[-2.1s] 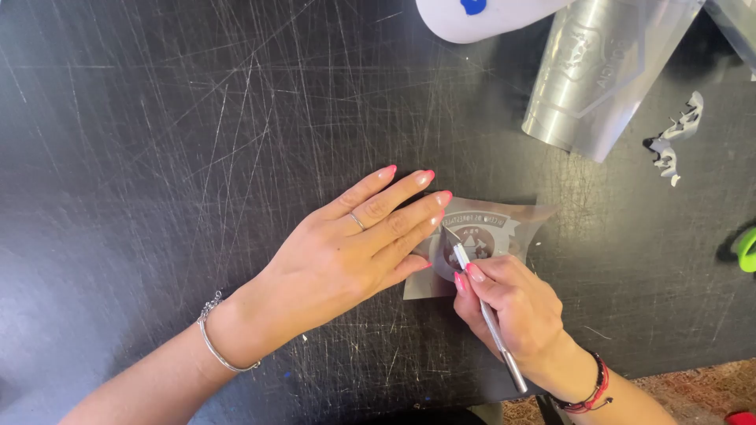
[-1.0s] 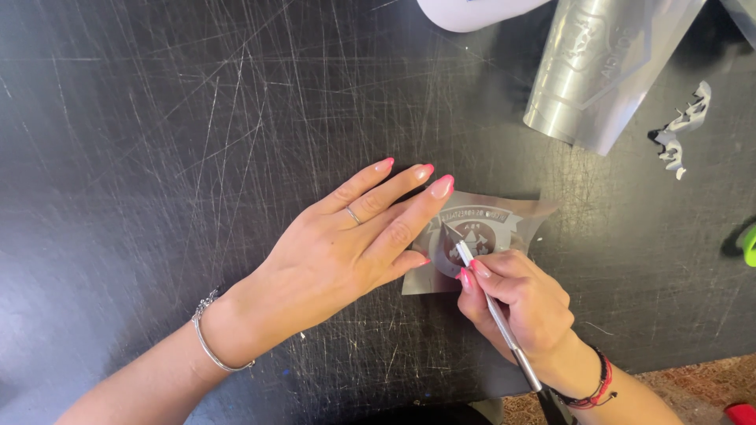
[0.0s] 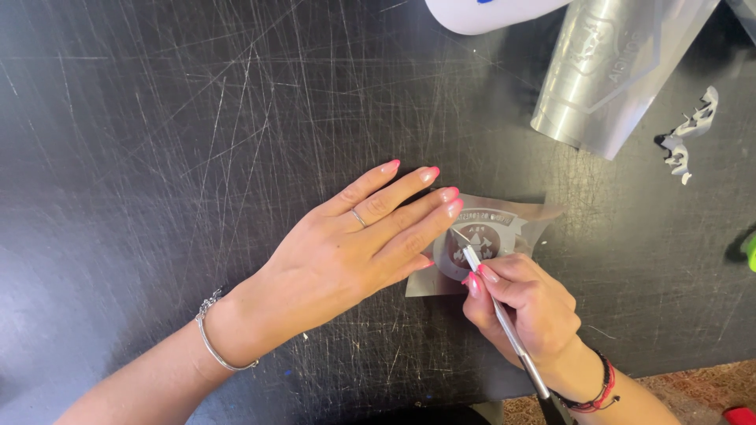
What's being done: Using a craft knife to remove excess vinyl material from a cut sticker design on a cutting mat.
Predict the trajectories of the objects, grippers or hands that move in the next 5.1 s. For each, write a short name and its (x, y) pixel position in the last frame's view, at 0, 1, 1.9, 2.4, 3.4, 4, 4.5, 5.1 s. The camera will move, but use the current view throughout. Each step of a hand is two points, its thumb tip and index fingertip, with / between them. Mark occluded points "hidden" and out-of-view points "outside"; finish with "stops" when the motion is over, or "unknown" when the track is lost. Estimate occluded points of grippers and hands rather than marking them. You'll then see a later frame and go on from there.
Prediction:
silver craft knife: (501, 314) (498, 310) (497, 308) (498, 308) (501, 306) (500, 306) (505, 304) (538, 300)
left hand: (438, 256)/(453, 204) (440, 257)/(448, 208) (437, 258)/(445, 206) (438, 257)/(444, 205) (439, 257)/(443, 202) (438, 258)/(442, 205) (439, 259)/(442, 200) (432, 263)/(465, 218)
right hand: (476, 278)/(486, 278) (477, 273)/(483, 273) (474, 272)/(483, 271) (472, 273)/(481, 272) (477, 271)/(480, 271) (474, 272)/(486, 269) (481, 271)/(482, 267) (519, 265)/(500, 268)

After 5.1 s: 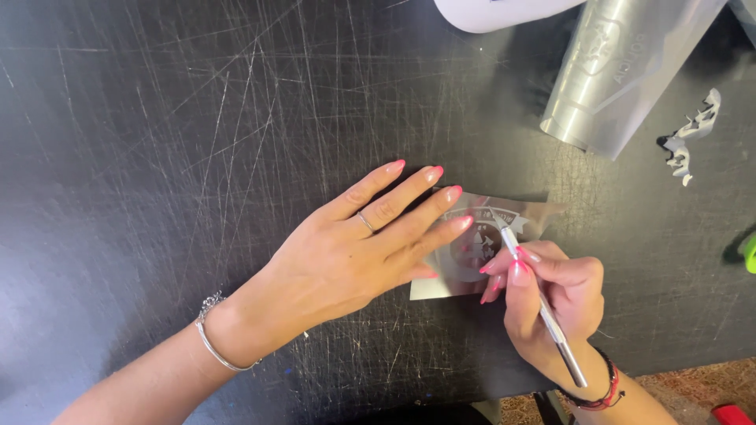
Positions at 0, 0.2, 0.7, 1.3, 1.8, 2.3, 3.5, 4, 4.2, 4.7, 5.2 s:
silver craft knife: (540, 300) (539, 300) (538, 298) (510, 299) (509, 299) (512, 300) (526, 306) (518, 302) (516, 300) (515, 300) (510, 303)
left hand: (434, 262)/(469, 217) (436, 267)/(463, 217) (415, 258)/(463, 236) (423, 267)/(442, 238) (423, 266)/(440, 238) (421, 266)/(443, 236) (438, 268)/(460, 207) (440, 259)/(462, 205) stops
right hand: (521, 264)/(501, 267) (518, 265)/(502, 270) (521, 267)/(532, 260) (485, 271)/(488, 268) (480, 271)/(487, 268) (480, 272)/(491, 269) (492, 276)/(503, 278) (484, 272)/(492, 272) (483, 270)/(490, 270) (482, 272)/(491, 270) (478, 267)/(493, 271)

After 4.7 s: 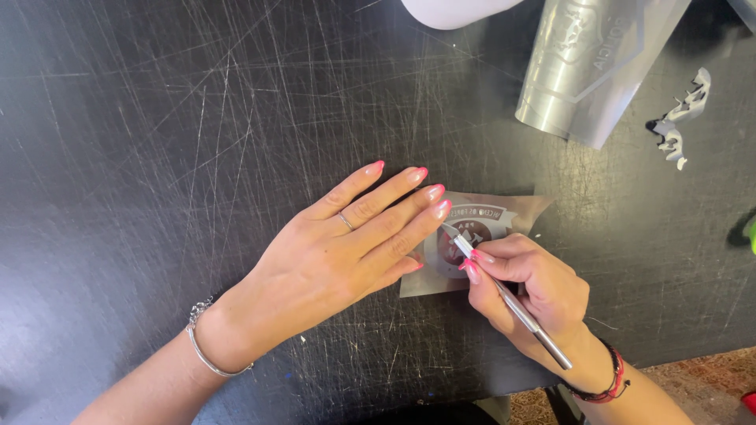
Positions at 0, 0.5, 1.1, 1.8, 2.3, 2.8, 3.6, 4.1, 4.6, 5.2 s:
silver craft knife: (507, 295) (501, 299) (500, 296) (500, 295) (561, 306) (499, 298) (498, 296) (502, 293) (501, 295) (518, 304)
left hand: (426, 256)/(441, 203) (426, 258)/(441, 204) (427, 256)/(430, 204) (426, 257)/(429, 205) (430, 256)/(428, 204) (428, 256)/(426, 206) (428, 256)/(427, 205) (427, 257)/(426, 206) (427, 258)/(440, 208) (424, 254)/(445, 207)
right hand: (473, 269)/(481, 266) (468, 264)/(483, 268) (469, 264)/(483, 266) (471, 265)/(482, 265) (536, 270)/(550, 278) (471, 265)/(483, 269) (470, 262)/(480, 268) (470, 262)/(479, 265) (472, 262)/(480, 268) (484, 274)/(495, 272)

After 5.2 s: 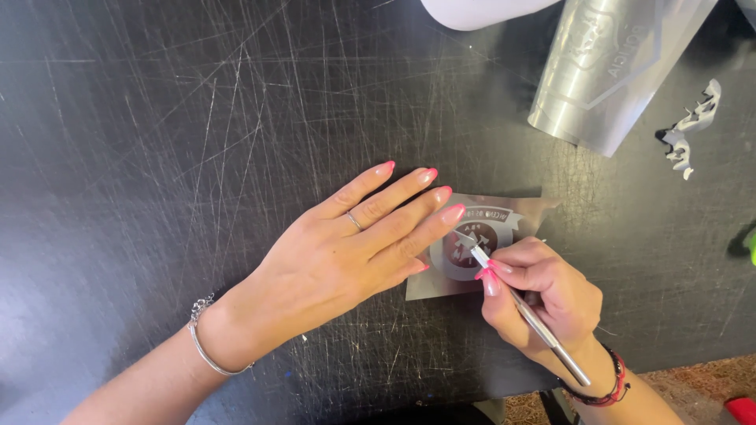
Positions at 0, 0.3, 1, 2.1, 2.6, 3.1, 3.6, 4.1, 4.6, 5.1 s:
silver craft knife: (523, 308) (537, 309) (523, 296) (525, 297) (525, 297) (529, 300) (580, 281) (565, 312) (550, 310) (544, 309)
gray vinyl sticker sheet with emblem: (474, 246) (474, 246) (474, 246) (474, 246) (474, 246) (474, 246) (463, 263) (457, 272) (459, 267) (460, 265)
left hand: (431, 256)/(456, 210) (433, 259)/(453, 209) (424, 264)/(459, 229) (422, 262)/(457, 228) (423, 263)/(458, 229) (422, 264)/(456, 229) (445, 250)/(462, 226) (437, 260)/(481, 238) (434, 261)/(465, 241) (438, 259)/(466, 239)
right hand: (490, 277)/(501, 275) (511, 265)/(524, 276) (493, 264)/(505, 266) (497, 262)/(511, 267) (497, 263)/(510, 267) (502, 265)/(514, 272) (554, 256)/(534, 244) (508, 275)/(522, 272) (496, 261)/(518, 275) (490, 264)/(510, 273)

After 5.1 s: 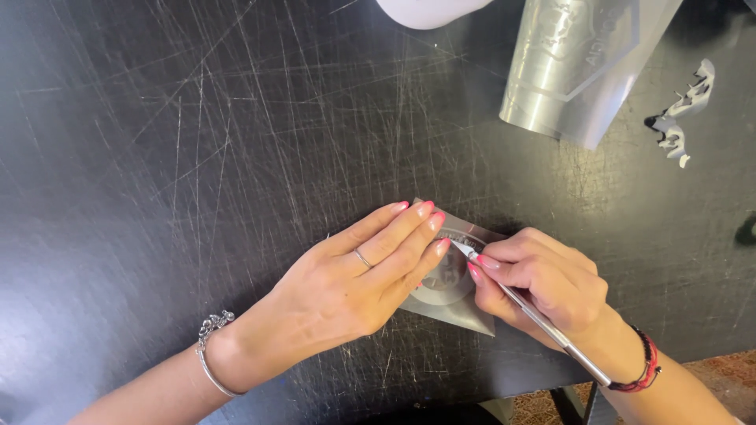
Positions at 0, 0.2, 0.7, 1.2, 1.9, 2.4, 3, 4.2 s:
silver craft knife: (530, 312) (530, 310) (531, 305) (533, 308) (534, 309) (535, 308) (525, 307) (604, 272)
right hand: (475, 266)/(495, 275) (474, 265)/(494, 272) (477, 261)/(497, 270) (475, 264)/(497, 274) (475, 267)/(497, 273) (477, 266)/(497, 273) (475, 260)/(488, 263) (509, 244)/(532, 252)

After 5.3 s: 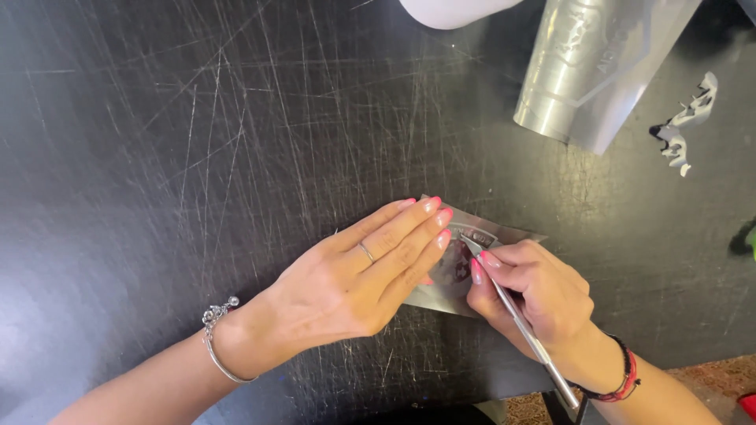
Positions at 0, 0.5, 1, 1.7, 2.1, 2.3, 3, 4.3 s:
silver craft knife: (520, 319) (518, 317) (519, 316) (549, 319) (599, 355) (546, 340) (517, 321) (502, 314)
left hand: (437, 256)/(446, 230) (440, 258)/(446, 229) (438, 256)/(447, 230) (437, 271)/(462, 225) (425, 258)/(479, 239) (421, 259)/(463, 234) (436, 272)/(461, 249) (440, 265)/(446, 225)
right hand: (480, 262)/(490, 268) (478, 264)/(488, 269) (477, 264)/(492, 271) (500, 272)/(516, 274) (557, 296)/(577, 307) (501, 295)/(522, 283) (480, 267)/(496, 270) (469, 257)/(476, 263)

